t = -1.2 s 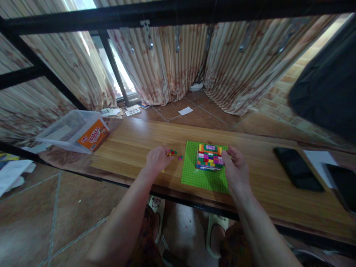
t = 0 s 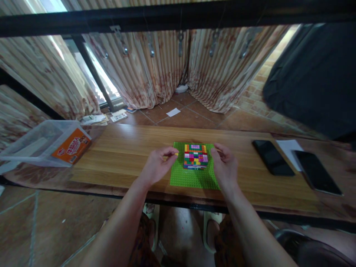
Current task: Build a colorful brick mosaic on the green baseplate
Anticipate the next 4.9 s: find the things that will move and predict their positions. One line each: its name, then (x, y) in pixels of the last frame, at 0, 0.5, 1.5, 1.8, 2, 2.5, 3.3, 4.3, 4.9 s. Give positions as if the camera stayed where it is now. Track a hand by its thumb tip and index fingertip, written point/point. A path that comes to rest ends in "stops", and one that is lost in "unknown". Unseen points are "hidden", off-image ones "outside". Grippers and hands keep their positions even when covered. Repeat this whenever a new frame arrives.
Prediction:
left hand: (177, 156)/(180, 157) (197, 163)/(197, 166) (194, 163)/(198, 150) (193, 162)/(197, 150) (193, 162)/(197, 150) (157, 153)/(162, 146) (154, 160)/(155, 161) (198, 158)/(195, 165) (190, 159)/(192, 162)
right hand: (212, 148)/(213, 145) (209, 150)/(208, 147) (196, 157)/(200, 148) (195, 158)/(201, 149) (195, 158)/(201, 148) (211, 149)/(213, 148) (206, 152)/(206, 149) (196, 168)/(194, 166) (206, 160)/(204, 160)

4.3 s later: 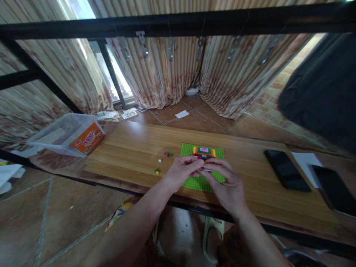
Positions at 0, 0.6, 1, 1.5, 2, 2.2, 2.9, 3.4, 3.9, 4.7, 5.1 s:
small yellow brick: (157, 173) (157, 173) (157, 173) (157, 173) (157, 173) (157, 173) (157, 173) (168, 172) (180, 170) (205, 168) (201, 165)
small green brick: (156, 171) (156, 171) (156, 171) (156, 171) (156, 171) (156, 171) (156, 171) (166, 170) (177, 169) (190, 167) (189, 162)
left hand: (208, 161)/(203, 168) (199, 161)/(200, 164) (203, 166)/(205, 166) (203, 164)/(203, 167) (204, 164)/(204, 168) (203, 166)/(205, 166) (151, 166)/(154, 166) (156, 174)/(157, 175) (180, 174)/(179, 171) (189, 170)/(193, 169) (188, 164)/(191, 163)
right hand: (204, 171)/(202, 168) (215, 164)/(213, 164) (208, 166)/(206, 165) (208, 164)/(207, 165) (210, 166)/(205, 167) (210, 166)/(207, 166) (193, 176)/(189, 174) (172, 179)/(168, 181) (179, 172)/(179, 174) (206, 170)/(203, 168) (203, 166)/(200, 165)

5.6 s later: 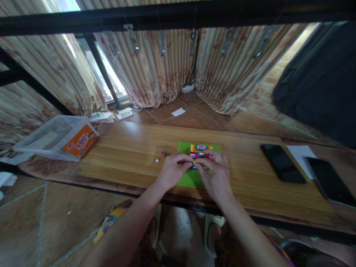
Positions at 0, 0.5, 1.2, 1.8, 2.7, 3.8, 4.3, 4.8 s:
small white brick: (157, 160) (157, 160) (157, 160) (157, 160) (157, 160) (185, 159) (195, 159) hidden
left hand: (191, 163)/(194, 163) (190, 162)/(194, 162) (188, 163)/(192, 155) (191, 162)/(194, 164) (184, 161)/(190, 157) (184, 160)/(187, 161) (192, 161)/(195, 159) (199, 162)/(200, 164)
right hand: (197, 162)/(194, 162) (197, 161)/(194, 162) (197, 161)/(194, 164) (196, 161)/(192, 162) (213, 157)/(209, 152) (217, 155)/(213, 154) (205, 161)/(200, 158) (220, 156)/(215, 154)

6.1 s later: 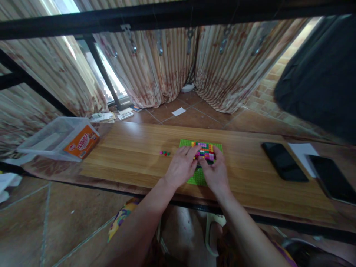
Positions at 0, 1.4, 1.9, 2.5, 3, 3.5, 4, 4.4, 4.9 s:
small magenta brick: hidden hidden hidden (205, 163) (201, 160) (198, 161) (198, 160) (193, 159) hidden
left hand: (195, 160)/(201, 149) (172, 160)/(172, 163) (187, 157)/(190, 158) (206, 161)/(204, 160) (200, 158)/(200, 160) (200, 159)/(199, 164) (201, 158)/(200, 165) (194, 160)/(196, 161) (196, 159)/(197, 161)

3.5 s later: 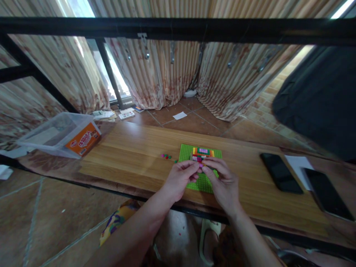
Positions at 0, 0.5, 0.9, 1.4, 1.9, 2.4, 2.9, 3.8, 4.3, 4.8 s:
left hand: (203, 165)/(201, 169) (204, 163)/(202, 170) (196, 165)/(198, 166) (198, 164)/(199, 166) (195, 161)/(194, 165) (197, 163)/(196, 165) (199, 163)/(199, 165) (197, 162)/(203, 159) (196, 162)/(203, 153) (183, 158)/(189, 143)
right hand: (203, 168)/(201, 165) (202, 168)/(199, 166) (212, 163)/(209, 162) (216, 161)/(212, 161) (206, 165)/(201, 162) (202, 165)/(197, 165) (203, 165)/(198, 166) (204, 164)/(200, 164) (207, 164)/(203, 163) (201, 158)/(215, 149)

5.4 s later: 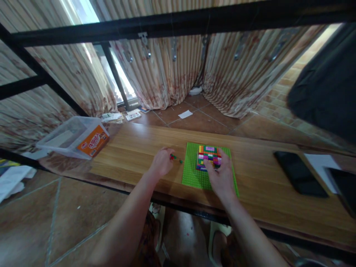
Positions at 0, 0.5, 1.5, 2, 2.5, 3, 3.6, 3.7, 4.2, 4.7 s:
small magenta brick: hidden hidden hidden hidden (198, 159) (202, 165) (206, 172) (201, 169) hidden hidden
left hand: (168, 159)/(176, 155) (172, 160)/(177, 161) (174, 161)/(173, 162) (175, 160)/(171, 161) (198, 160)/(197, 157) (216, 173)/(215, 170) (210, 175)/(210, 171) (203, 171)/(204, 168) (194, 163)/(194, 158) (197, 164)/(197, 159)
right hand: (206, 159)/(216, 148) (206, 161)/(211, 153) (235, 157)/(233, 155) (231, 158)/(230, 156) (214, 166)/(210, 163) (214, 180)/(210, 177) (220, 172)/(218, 170) (221, 168)/(220, 167) (211, 166)/(211, 165) (211, 164)/(212, 165)

